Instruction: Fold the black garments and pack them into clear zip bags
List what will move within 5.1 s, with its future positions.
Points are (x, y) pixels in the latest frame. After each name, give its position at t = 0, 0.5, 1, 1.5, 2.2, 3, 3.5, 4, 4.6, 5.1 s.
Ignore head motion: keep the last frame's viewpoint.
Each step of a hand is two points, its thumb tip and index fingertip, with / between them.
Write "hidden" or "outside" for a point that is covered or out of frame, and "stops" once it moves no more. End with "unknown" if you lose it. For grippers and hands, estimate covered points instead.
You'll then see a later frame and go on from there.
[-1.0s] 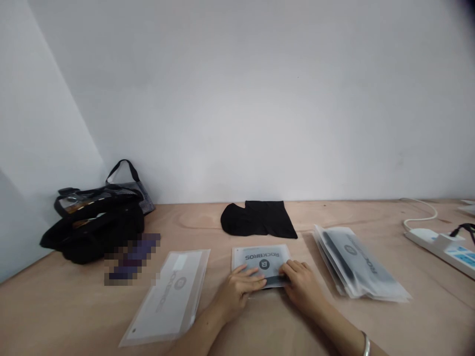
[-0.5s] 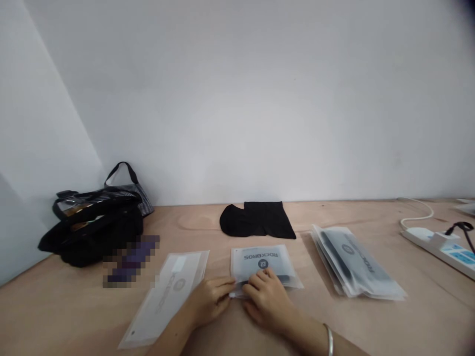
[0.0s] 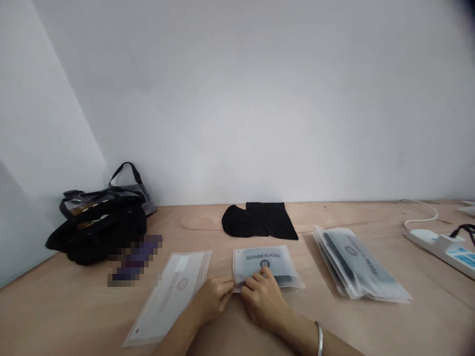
frosted zip bag packed with a black garment: (266, 269) (265, 271) (264, 274) (264, 273) (299, 233) (356, 250) stops
black balaclava: (260, 222) (260, 222) (260, 222) (260, 222) (260, 222) (259, 220) (265, 255) (265, 272) (266, 283) (267, 286)
left hand: (232, 290)/(234, 302) (231, 287)/(233, 299) (265, 285)/(266, 262) (264, 287)/(265, 264) (238, 260)/(244, 255) (252, 245)/(250, 237) (249, 298)/(253, 288) (259, 281)/(256, 260) (252, 309)/(254, 283) (224, 318)/(228, 331)
right hand: (245, 295)/(246, 298) (304, 293)/(304, 303) (271, 311)/(264, 264) (268, 311)/(261, 265) (305, 252)/(287, 234) (268, 247)/(271, 239) (285, 301)/(283, 289) (269, 290)/(271, 261) (284, 326)/(275, 288) (324, 335)/(302, 327)

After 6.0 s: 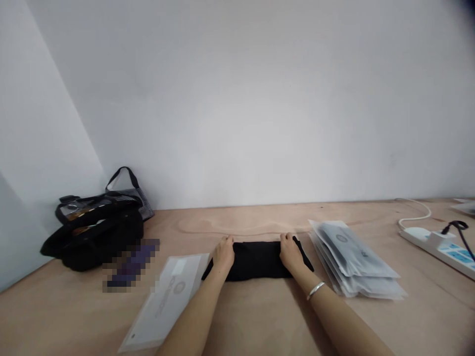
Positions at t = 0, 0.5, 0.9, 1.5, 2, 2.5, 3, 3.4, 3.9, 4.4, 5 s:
black balaclava: (258, 259) (258, 262) (258, 268) (257, 269) (273, 264) (271, 264) (268, 265) (263, 265) (259, 263) (265, 268) (263, 270)
left hand: (233, 242)/(235, 243) (255, 269)/(248, 251) (252, 270)/(245, 252) (217, 271)/(216, 254) (262, 256)/(258, 238) (275, 274)/(277, 259) (257, 284)/(247, 258) (255, 305)/(233, 271) (254, 307)/(232, 271) (264, 298)/(258, 255) (267, 295)/(263, 258)
right hand: (287, 247)/(281, 241) (261, 270)/(265, 251) (262, 274)/(266, 254) (239, 277)/(240, 259) (287, 266)/(282, 254) (286, 267)/(284, 255) (298, 262)/(296, 248) (282, 250)/(280, 234) (244, 274)/(245, 259) (274, 289)/(263, 256) (277, 291)/(267, 263)

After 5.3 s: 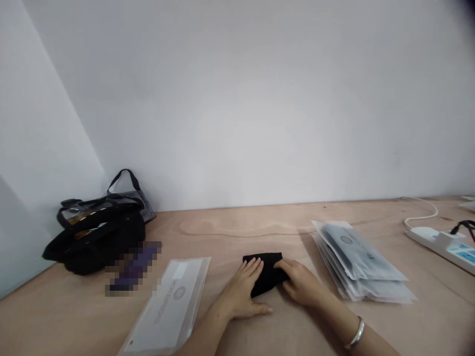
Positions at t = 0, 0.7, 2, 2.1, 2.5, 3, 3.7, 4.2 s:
black balaclava: (266, 273) (270, 278) (279, 271) (280, 272) (286, 266) (287, 267) (286, 265) (275, 270)
frosted zip bag with logo: (171, 305) (171, 305) (171, 305) (172, 302) (241, 285) stops
left hand: (268, 311)/(265, 261) (259, 270)/(261, 255) (197, 283)/(195, 288) (197, 279)/(197, 284) (254, 267)/(255, 274) stops
right hand: (290, 284)/(273, 268) (281, 269)/(276, 252) (278, 284)/(280, 265) (278, 300)/(273, 266) (279, 288)/(273, 263) (267, 297)/(272, 303) (286, 288)/(275, 260) (271, 284)/(264, 264)

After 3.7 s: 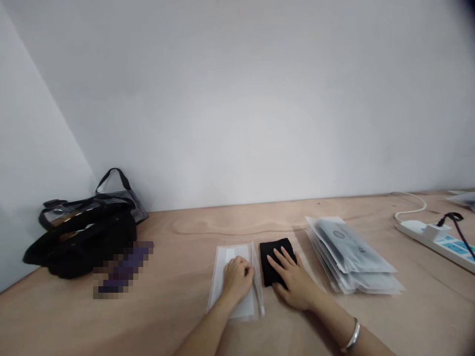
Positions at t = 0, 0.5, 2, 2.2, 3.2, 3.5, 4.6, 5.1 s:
black balaclava: (280, 262) (269, 267) (257, 295) (257, 293) (256, 284) (255, 283) (255, 279) (256, 272)
frosted zip bag with logo: (235, 282) (235, 283) (256, 264) (255, 264) (255, 268) stops
left hand: (251, 266)/(253, 274) (249, 267)/(252, 273) (250, 319)/(255, 278) (253, 318)/(256, 275) (247, 304)/(253, 278) (248, 291)/(254, 281) (248, 299)/(254, 276) (246, 279)/(256, 274)
right hand: (280, 284)/(268, 257) (264, 281)/(257, 262) (271, 337)/(254, 279) (268, 328)/(256, 275) (270, 303)/(260, 273) (272, 296)/(259, 275) (273, 298)/(262, 273) (275, 287)/(263, 268)

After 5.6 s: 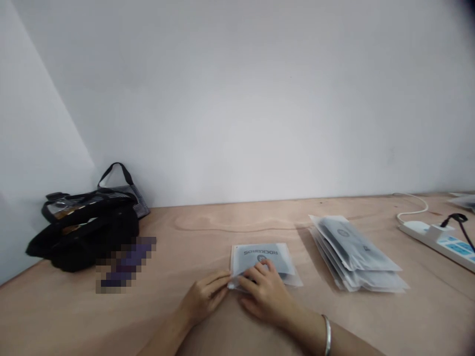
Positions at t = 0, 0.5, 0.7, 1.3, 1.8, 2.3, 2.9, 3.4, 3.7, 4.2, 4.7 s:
black balaclava: (263, 267) (262, 265) (260, 267) (261, 270) (261, 269) (266, 258) hidden hidden hidden hidden hidden
frosted zip bag with logo: (263, 266) (262, 264) (259, 266) (260, 268) (261, 268) (266, 260) (354, 244) stops
left hand: (225, 289)/(235, 279) (226, 285)/(227, 296) (227, 284)/(226, 297) (254, 270)/(259, 252) (261, 272)/(259, 253) (223, 245)/(236, 241) (239, 251)/(247, 251) (252, 283)/(249, 264) (252, 283)/(247, 263) unknown
right hand: (243, 300)/(238, 282) (239, 288)/(240, 293) (267, 285)/(269, 294) (270, 285)/(262, 257) (266, 303)/(258, 256) (268, 270)/(248, 259) (321, 229)/(325, 219) (260, 281)/(261, 259) (260, 282)/(261, 258) (261, 282)/(261, 260) (311, 240)/(312, 233)

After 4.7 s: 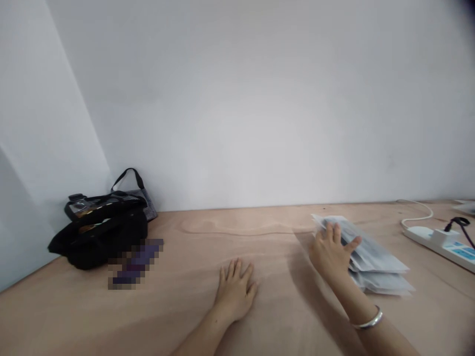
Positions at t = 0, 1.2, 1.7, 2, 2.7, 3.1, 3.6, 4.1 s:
black balaclava: hidden (237, 300) (235, 299) (235, 298) (234, 299) (234, 300) (232, 301) (279, 277)
frosted zip bag with logo: (358, 244) (238, 300) stops
left hand: (258, 283)/(252, 265) (254, 279)/(256, 265) (253, 275)/(250, 258) (252, 273)/(251, 258) (251, 274)/(251, 260) (251, 270)/(250, 260) (247, 268)/(247, 255) (253, 278)/(249, 260)
right hand: (314, 241)/(315, 234) (271, 279)/(268, 275) (255, 251)/(257, 258) (256, 253)/(256, 257) (266, 328)/(264, 337) (270, 294)/(262, 290) (246, 275)/(248, 265) (286, 263)/(287, 261)

